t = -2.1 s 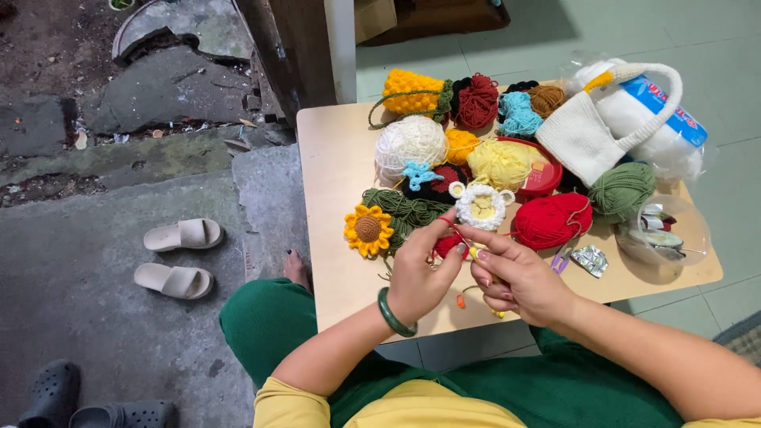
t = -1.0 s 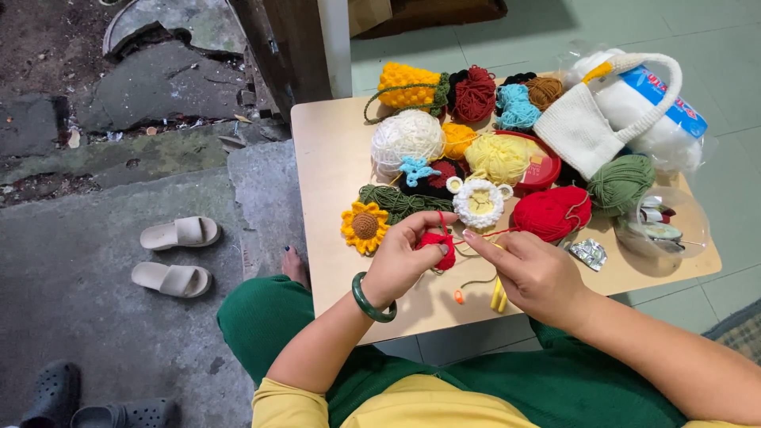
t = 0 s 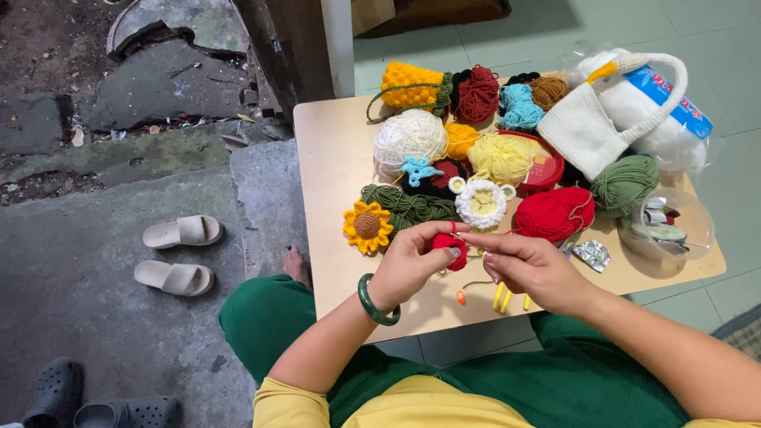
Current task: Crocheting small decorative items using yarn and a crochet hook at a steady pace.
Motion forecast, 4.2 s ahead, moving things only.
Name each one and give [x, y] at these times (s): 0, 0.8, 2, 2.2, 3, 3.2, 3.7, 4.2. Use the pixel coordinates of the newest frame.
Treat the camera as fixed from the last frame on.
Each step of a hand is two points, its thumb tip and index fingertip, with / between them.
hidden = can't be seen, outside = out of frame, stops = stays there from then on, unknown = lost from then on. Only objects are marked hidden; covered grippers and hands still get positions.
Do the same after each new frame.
small red crochet piece: [451, 251] [458, 258] [458, 250] [454, 247] [458, 254] [460, 264] [444, 276] [428, 274]
yellow-handled crochet hook: [483, 252] [485, 250] hidden hidden [482, 267] [478, 278] [463, 287] hidden
left hand: [460, 257]/[470, 228] [452, 253]/[463, 219] [448, 243]/[461, 230] [444, 242]/[458, 229] [455, 254]/[461, 232] [456, 261]/[465, 242] [446, 278]/[446, 241] [425, 268]/[435, 244]
right hand: [491, 257]/[465, 234] [496, 259]/[468, 236] [496, 266]/[465, 243] [492, 264]/[462, 239] [486, 271]/[464, 240] [484, 285]/[468, 253] [463, 289]/[453, 269] [471, 293]/[442, 266]

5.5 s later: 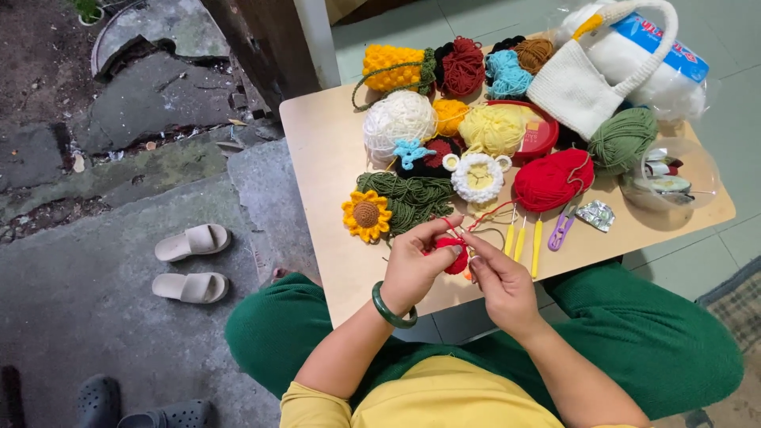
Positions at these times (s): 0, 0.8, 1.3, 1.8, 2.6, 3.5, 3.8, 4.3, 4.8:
small red crochet piece: [453, 254] [451, 242] [450, 250] [453, 257] [450, 255] [435, 251] [429, 255] [445, 260] [440, 264]
left hand: [459, 248]/[458, 214] [464, 246]/[458, 213] [455, 245]/[451, 207] [457, 251]/[456, 215] [453, 250]/[447, 210] [438, 248]/[443, 212] [435, 252]/[447, 217] [448, 255]/[457, 221] [443, 253]/[459, 224]
right hand: [476, 261]/[462, 233] [483, 259]/[466, 233] [478, 263]/[465, 235] [478, 263]/[465, 240] [475, 263]/[465, 241] [476, 268]/[458, 249] [481, 271]/[459, 253] [483, 271]/[465, 248] [483, 272]/[466, 251]

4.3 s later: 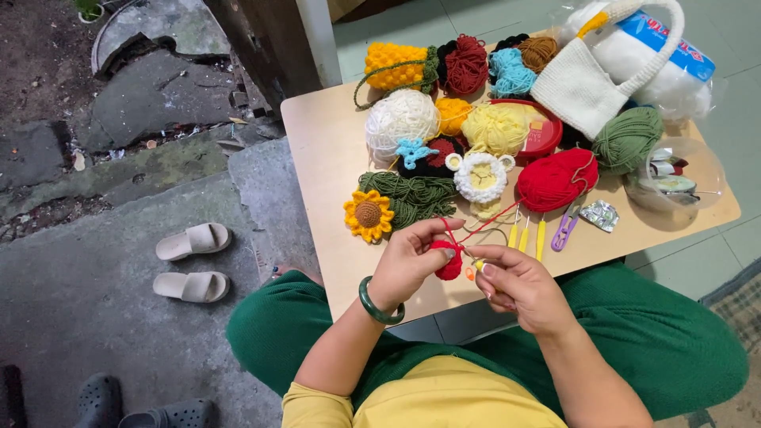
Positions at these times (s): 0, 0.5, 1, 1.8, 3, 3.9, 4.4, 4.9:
small red crochet piece: [447, 259] [443, 264] [437, 263] [445, 268] [460, 262] [464, 260] [468, 246] [470, 253]
left hand: [450, 254]/[460, 220] [446, 252]/[462, 223] [440, 251]/[461, 224] [449, 262]/[465, 230] [458, 247]/[464, 219] [463, 251]/[465, 221] [473, 253]/[470, 225] [476, 257]/[450, 208]
right hand: [485, 270]/[468, 247] [486, 271]/[469, 250] [483, 267]/[465, 250] [492, 275]/[471, 255] [496, 269]/[476, 244] [501, 273]/[477, 249] [500, 272]/[479, 244] [489, 265]/[482, 243]

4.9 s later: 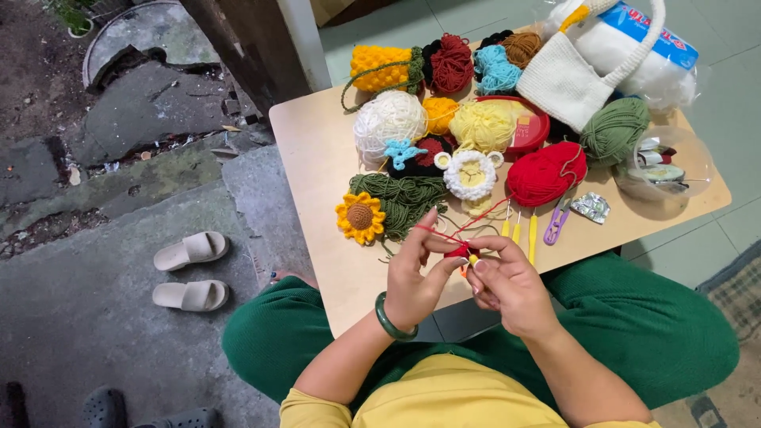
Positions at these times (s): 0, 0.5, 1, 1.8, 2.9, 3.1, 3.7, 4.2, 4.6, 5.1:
small red crochet piece: [458, 252] [441, 262] [444, 264] [438, 257] [437, 264] [446, 266] [435, 271] [429, 274] [432, 275] [435, 259]
yellow-handled crochet hook: [473, 258] [460, 254] [468, 267] [468, 258] [467, 271] [471, 266] [463, 261] stops
left hand: [464, 256]/[436, 208] [442, 257]/[424, 204] [447, 263]/[444, 212] [441, 255]/[429, 208] [436, 259]/[438, 214] [446, 264]/[442, 218] [439, 248]/[441, 219] [436, 247]/[442, 223] [441, 249]/[446, 224] [449, 270]/[444, 219]
right hand: [479, 263]/[471, 241] [485, 269]/[454, 248] [477, 273]/[456, 250] [473, 265]/[463, 252] [475, 276]/[455, 253] [479, 272]/[459, 249] [475, 274]/[445, 246] [479, 275]/[448, 256] [473, 273]/[444, 253] [475, 273]/[450, 251]

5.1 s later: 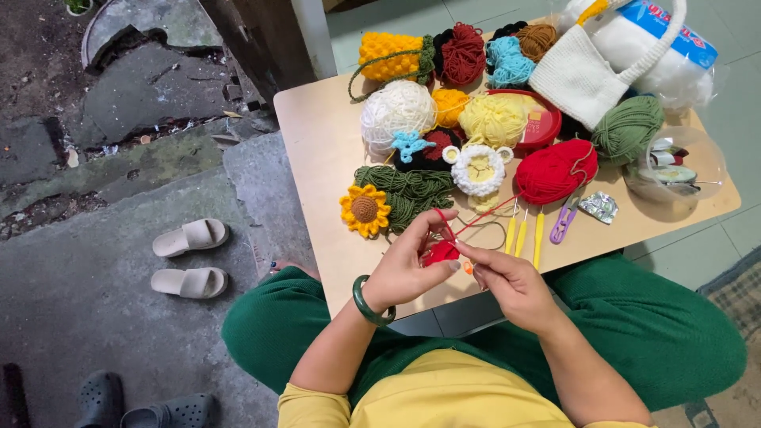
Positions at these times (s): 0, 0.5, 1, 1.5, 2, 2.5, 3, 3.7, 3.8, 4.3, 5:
left hand: [455, 265]/[451, 213] [447, 254]/[445, 214] [440, 252]/[441, 216] [442, 250]/[442, 216] [447, 245]/[451, 223] [447, 245]/[436, 205] [446, 246]/[437, 208] [444, 249]/[451, 219] [445, 247]/[454, 220] [454, 245]/[437, 208] [463, 254]/[433, 204]

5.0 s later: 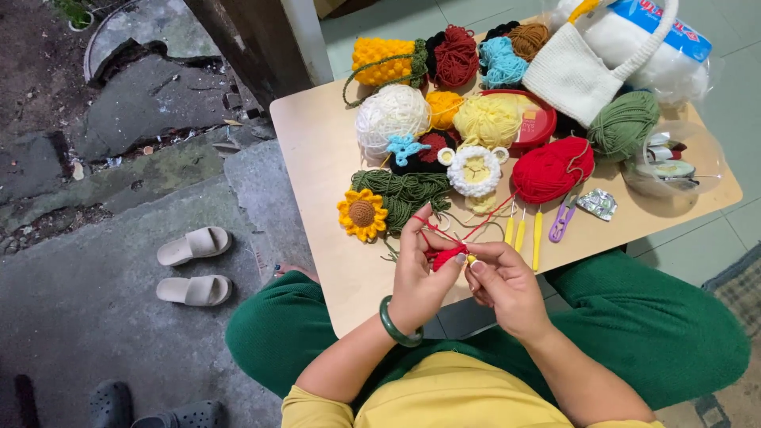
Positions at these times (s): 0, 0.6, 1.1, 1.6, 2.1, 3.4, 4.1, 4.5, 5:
small red crochet piece: [447, 257] [429, 256] [432, 258] [420, 250] [433, 254] [428, 250] [414, 245] [422, 248] [434, 255]
left hand: [459, 256]/[428, 208] [439, 257]/[415, 203] [439, 257]/[425, 201] [428, 251]/[419, 199] [437, 258]/[432, 204] [436, 253]/[411, 195] [422, 248]/[408, 191] [429, 253]/[417, 197] [438, 255]/[430, 202]
right hand: [477, 263]/[465, 247] [481, 269]/[453, 247] [478, 275]/[453, 248] [482, 269]/[457, 255] [486, 273]/[462, 251] [477, 267]/[462, 249] [473, 274]/[455, 259] [476, 273]/[459, 257] [479, 267]/[460, 242]

